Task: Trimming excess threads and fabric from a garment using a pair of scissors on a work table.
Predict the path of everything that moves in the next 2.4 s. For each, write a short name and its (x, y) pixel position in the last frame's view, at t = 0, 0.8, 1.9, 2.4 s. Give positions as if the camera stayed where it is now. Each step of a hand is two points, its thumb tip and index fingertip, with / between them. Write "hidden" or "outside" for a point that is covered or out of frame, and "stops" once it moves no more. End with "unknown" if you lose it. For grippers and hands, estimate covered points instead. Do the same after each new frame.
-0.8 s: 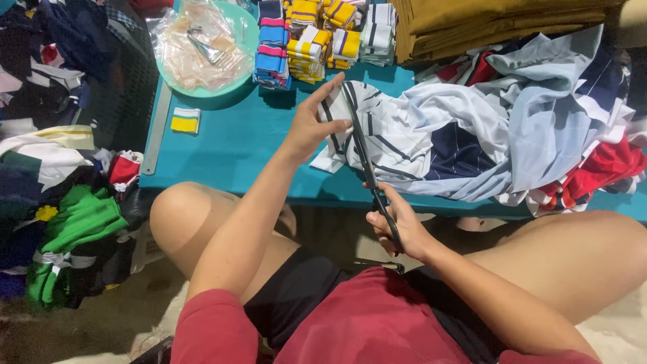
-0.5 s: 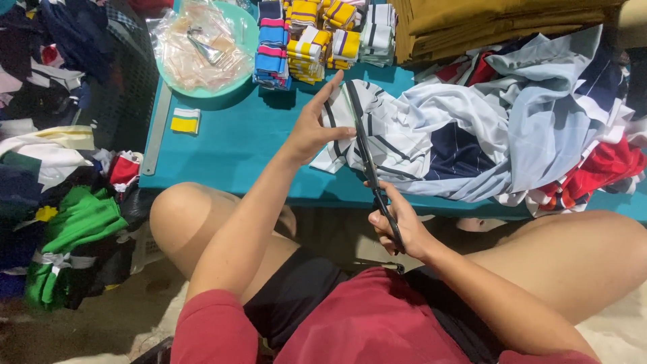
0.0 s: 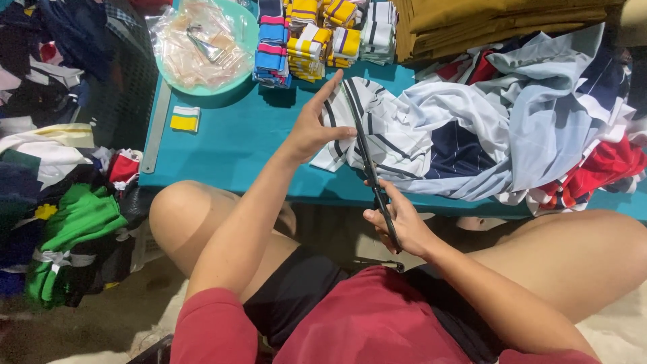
black tailor scissors: (371, 175) (388, 173) (422, 98) (586, 74)
white garment with dark stripes: (382, 133) (377, 133) (387, 139) (439, 132)
left hand: (361, 137)/(344, 75) (304, 80)/(316, 78) (334, 143)/(358, 132) (350, 150)/(378, 142)
right hand: (364, 213)/(363, 185) (388, 215)/(395, 175) (407, 139)/(429, 102) (527, 107)/(592, 88)

